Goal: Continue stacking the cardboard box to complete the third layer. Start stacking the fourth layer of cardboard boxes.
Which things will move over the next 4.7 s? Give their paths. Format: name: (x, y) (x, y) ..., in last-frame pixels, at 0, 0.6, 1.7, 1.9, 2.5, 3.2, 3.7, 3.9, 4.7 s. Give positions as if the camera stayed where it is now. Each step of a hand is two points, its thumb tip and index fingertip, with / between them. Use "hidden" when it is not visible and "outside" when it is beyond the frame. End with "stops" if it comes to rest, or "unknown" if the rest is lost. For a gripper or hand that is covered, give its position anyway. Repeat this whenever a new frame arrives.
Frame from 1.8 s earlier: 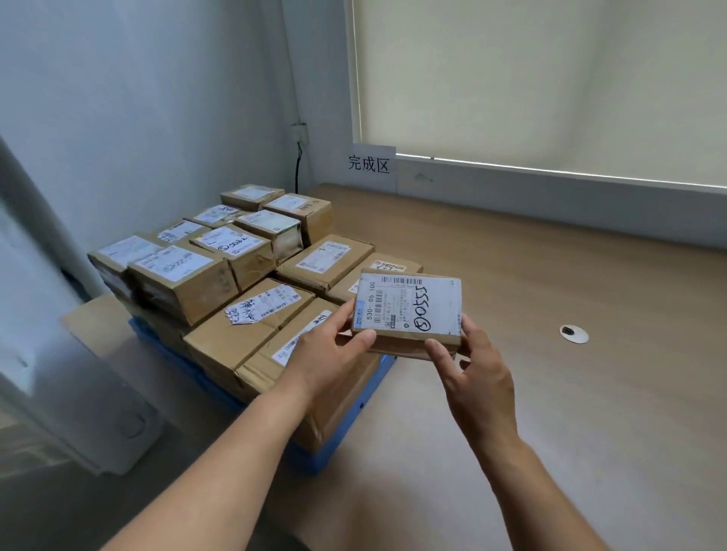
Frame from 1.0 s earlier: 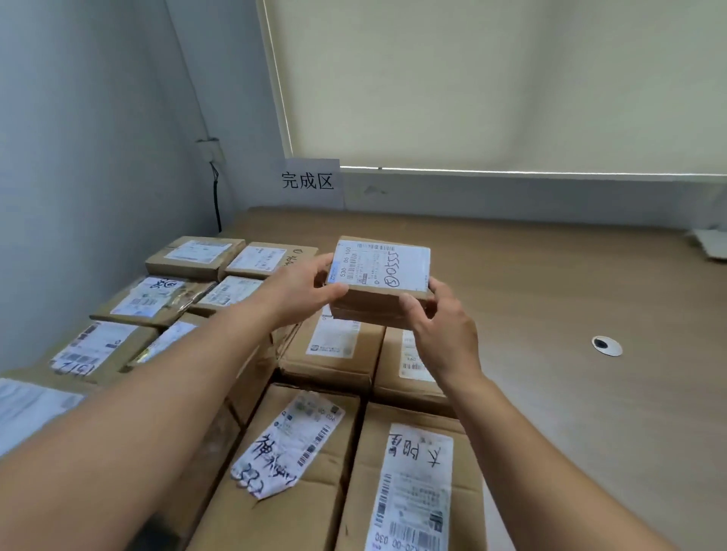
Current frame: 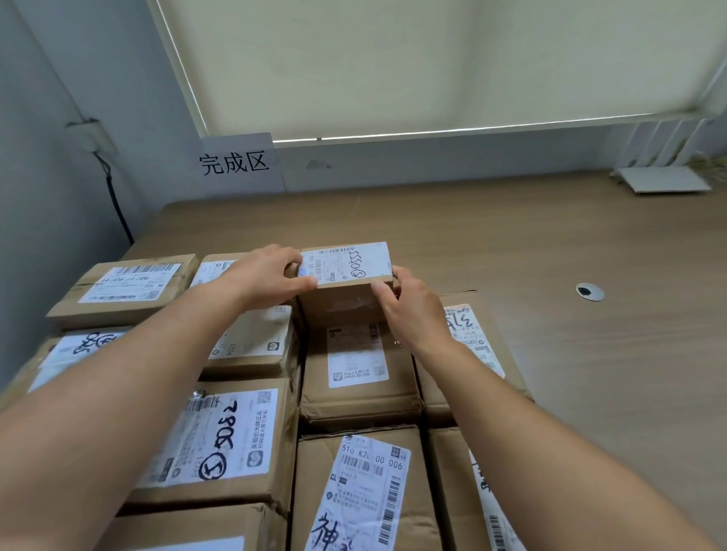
left hand: (316, 280)/(295, 281) (398, 278)/(391, 235) outside outside outside outside outside outside outside
right hand: (375, 278)/(385, 268) (463, 285)/(470, 257) outside outside outside outside outside outside outside

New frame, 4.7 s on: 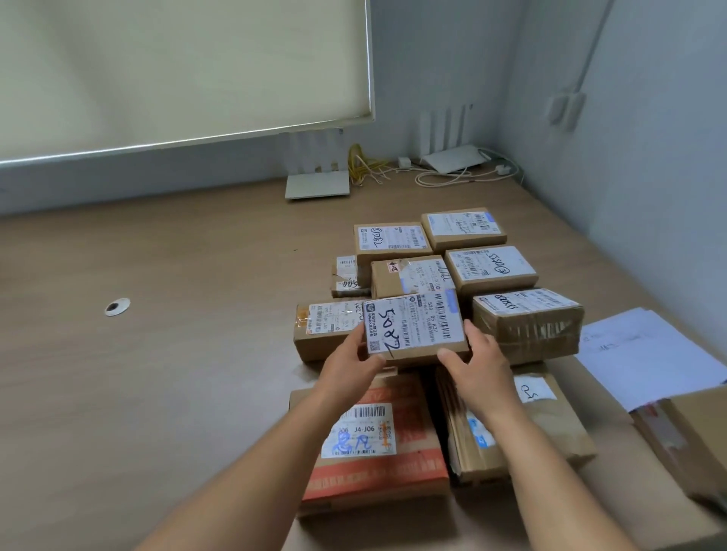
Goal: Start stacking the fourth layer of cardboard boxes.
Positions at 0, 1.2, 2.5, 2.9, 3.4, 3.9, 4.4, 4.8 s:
small cardboard box marked 5082: (415, 327) (69, 400) outside outside outside outside outside outside
left hand: (383, 357)/(378, 319) outside outside outside outside outside outside outside
right hand: (442, 346)/(461, 314) (41, 455)/(78, 381) outside outside outside outside outside outside

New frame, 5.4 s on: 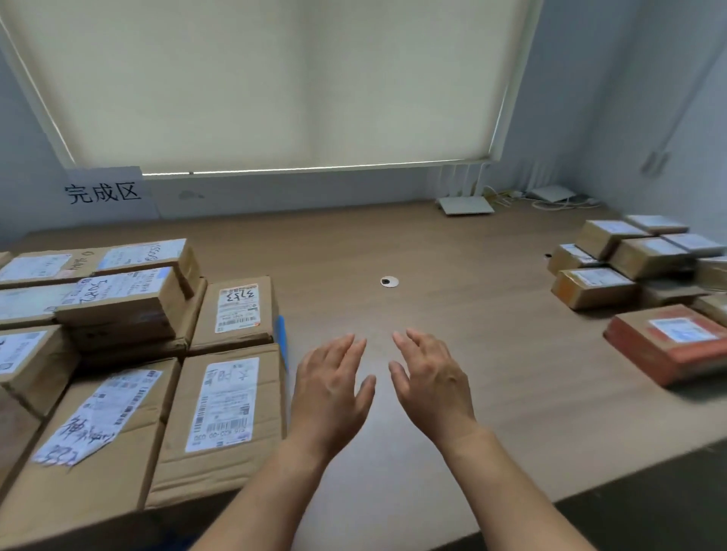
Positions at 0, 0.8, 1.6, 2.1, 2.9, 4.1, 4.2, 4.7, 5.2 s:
small cardboard box with 2-4 sticker: (651, 257) (651, 257) (651, 257) (651, 257) (650, 253) (637, 268) (630, 269) (570, 308) (498, 369)
left hand: (373, 382)/(362, 360) (658, 401)/(633, 355) (723, 292)/(687, 267) (699, 278)/(664, 261) (653, 248)/(629, 250) (649, 284)/(628, 260) (645, 287)/(623, 262) (593, 335)/(563, 302) (524, 408)/(478, 378)
right hand: (393, 375)/(397, 346) (655, 421)/(673, 381) outside (715, 278)/(714, 266) (683, 250)/(683, 250) (672, 272)/(659, 249) (664, 275)/(651, 251) (610, 317)/(589, 283) (544, 377)/(520, 334)

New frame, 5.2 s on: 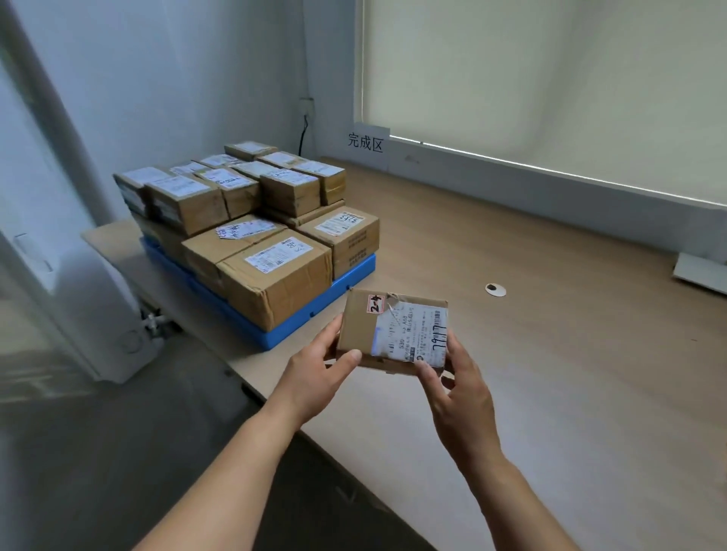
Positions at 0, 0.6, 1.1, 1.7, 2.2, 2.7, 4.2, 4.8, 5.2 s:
small cardboard box with 2-4 sticker: (393, 331) (288, 244) (268, 213) (256, 197) (253, 201) (254, 203) (261, 208) stops
left hand: (360, 348)/(348, 304) (256, 253)/(251, 224) (239, 211)/(240, 191) (231, 186)/(240, 174) (231, 191)/(242, 184) (230, 192)/(239, 186) (359, 338)/(382, 321) (557, 538)/(599, 472) outside
right hand: (418, 363)/(441, 325) (305, 258)/(323, 237) (281, 227)/(297, 211) (261, 215)/(275, 199) (263, 212)/(273, 194) (261, 219)/(273, 204) (382, 365)/(418, 346) outside outside

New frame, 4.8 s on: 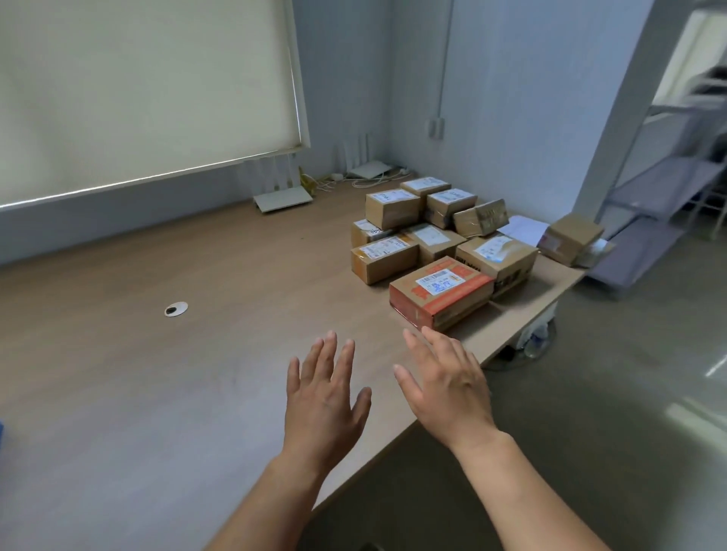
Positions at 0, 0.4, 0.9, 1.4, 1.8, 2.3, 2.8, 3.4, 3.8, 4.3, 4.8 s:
small cardboard box marked ⑤ 5082: (393, 208) (393, 208) (393, 208) (393, 208) (393, 208) (390, 210) (382, 206) (337, 237) (273, 292) (125, 427) outside
left hand: (370, 376)/(351, 327) (413, 307)/(395, 273) (408, 239)/(383, 226) (389, 220)/(372, 208) (387, 197)/(372, 199) (382, 203)/(376, 205) (380, 211)/(372, 194) (343, 255)/(321, 235) (281, 319)/(246, 293) (120, 496)/(21, 502) outside
right hand: (397, 371)/(408, 339) (434, 309)/(444, 293) (417, 234)/(424, 230) (423, 209)/(425, 200) (414, 200)/(419, 202) (412, 199)/(414, 203) (403, 209)/(401, 195) (365, 241)/(358, 218) (312, 298)/(298, 262) (196, 423)/(169, 361) outside

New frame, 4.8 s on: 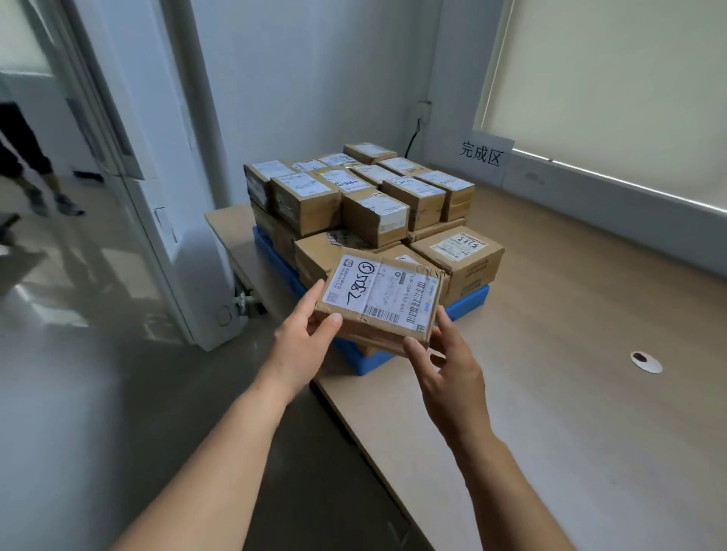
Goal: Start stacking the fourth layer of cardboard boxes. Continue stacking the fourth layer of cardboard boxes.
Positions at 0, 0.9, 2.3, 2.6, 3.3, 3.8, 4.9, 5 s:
small cardboard box marked ⑤ 5082: (381, 299) (343, 223) (331, 220) (331, 220) hidden hidden hidden hidden
left hand: (336, 311)/(324, 272) (314, 211)/(308, 194) (362, 289)/(380, 283) (420, 374)/(439, 349) outside unknown
right hand: (405, 338)/(434, 297) (341, 249)/(369, 231) (390, 312)/(410, 302) (441, 412)/(473, 389) outside unknown

